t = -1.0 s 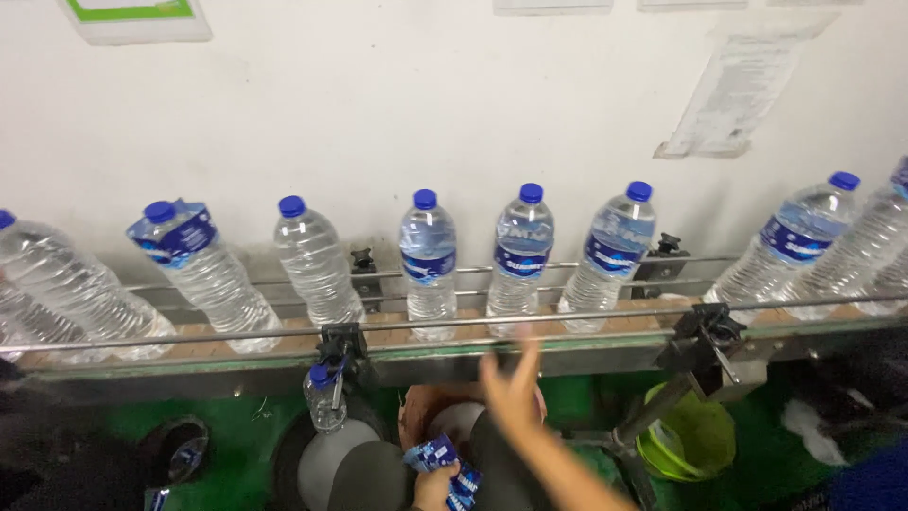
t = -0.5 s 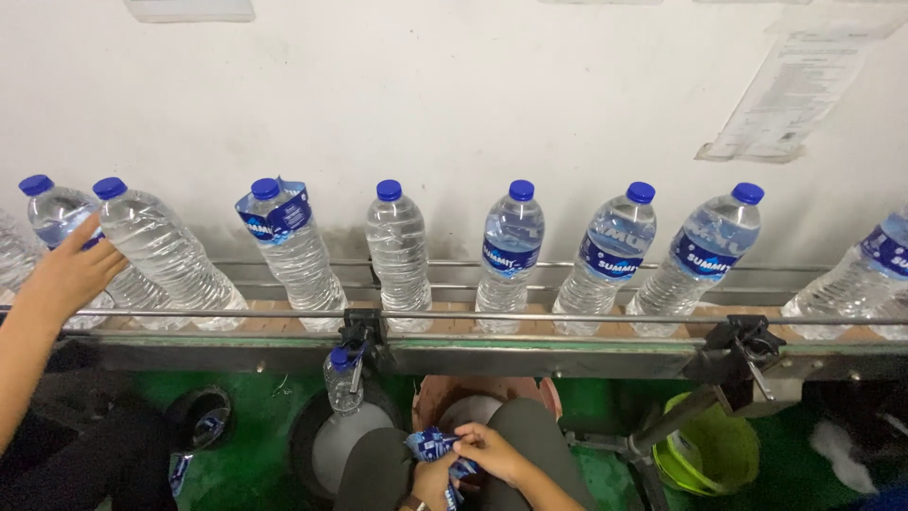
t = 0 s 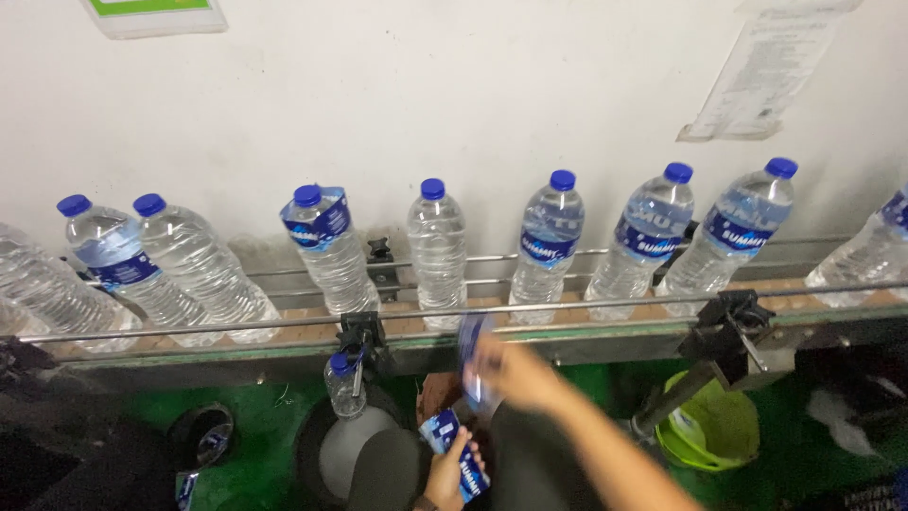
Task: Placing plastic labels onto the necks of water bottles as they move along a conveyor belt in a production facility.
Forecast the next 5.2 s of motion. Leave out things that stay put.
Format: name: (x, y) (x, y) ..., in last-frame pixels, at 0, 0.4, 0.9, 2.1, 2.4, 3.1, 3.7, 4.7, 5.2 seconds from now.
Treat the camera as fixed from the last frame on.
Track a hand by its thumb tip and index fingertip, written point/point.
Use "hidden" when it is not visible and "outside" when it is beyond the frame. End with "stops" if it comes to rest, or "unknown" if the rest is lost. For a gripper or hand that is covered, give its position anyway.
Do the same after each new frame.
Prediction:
blue Summit sleeve label: (477, 362) (460, 203) (489, 219) (690, 263) outside stops
blue Summit sleeve label: hidden hidden hidden hidden hidden (525, 190) (585, 223) (724, 247) (724, 247)
left hand: (466, 426)/(471, 436) (462, 445)/(456, 448) (457, 444)/(451, 455) (460, 452)/(445, 472) (466, 440)/(461, 455) (473, 444)/(477, 449) (476, 447)/(449, 449) (475, 448)/(479, 446) (232, 409)/(229, 383)
right hand: (470, 368)/(472, 374) (463, 220)/(476, 181) (510, 218)/(579, 160) (624, 251)/(716, 216) (483, 423)/(491, 383) (523, 193)/(531, 179) (556, 234)/(634, 180) (547, 250)/(546, 248) (562, 210)/(590, 161)

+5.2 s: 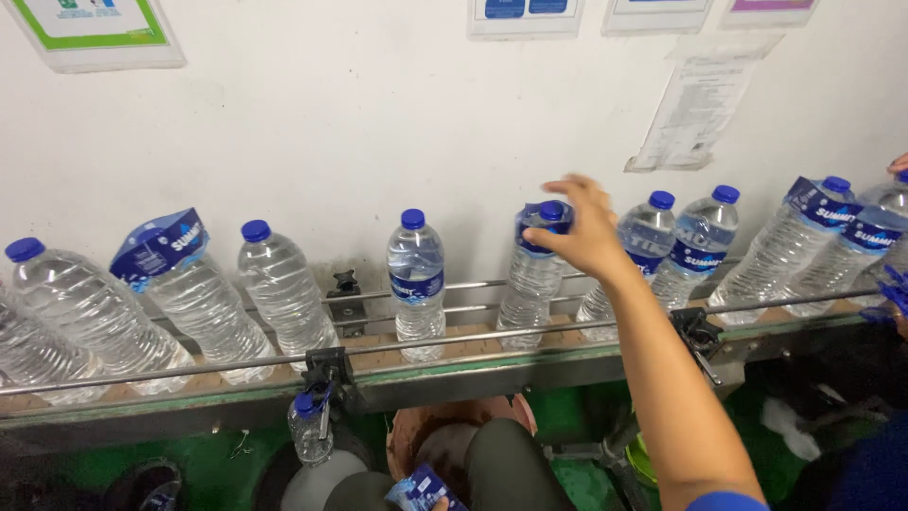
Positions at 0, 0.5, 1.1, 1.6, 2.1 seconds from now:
stack of blue plastic labels: (423, 491) (430, 493) (419, 505) (405, 510) (425, 509)
blue Summit sleeve label: (543, 229) (586, 233) (615, 248) (691, 254) (691, 254)
blue Summit sleeve label: hidden hidden hidden (430, 499) (492, 203)
left hand: (183, 463)/(180, 433) (396, 454)/(386, 436) (431, 498)/outside (418, 494)/outside (438, 495)/(439, 506)
right hand: (526, 235)/(549, 188) (558, 239)/(640, 208) (594, 257)/(682, 215) (430, 502)/(436, 508) (485, 222)/(494, 206)

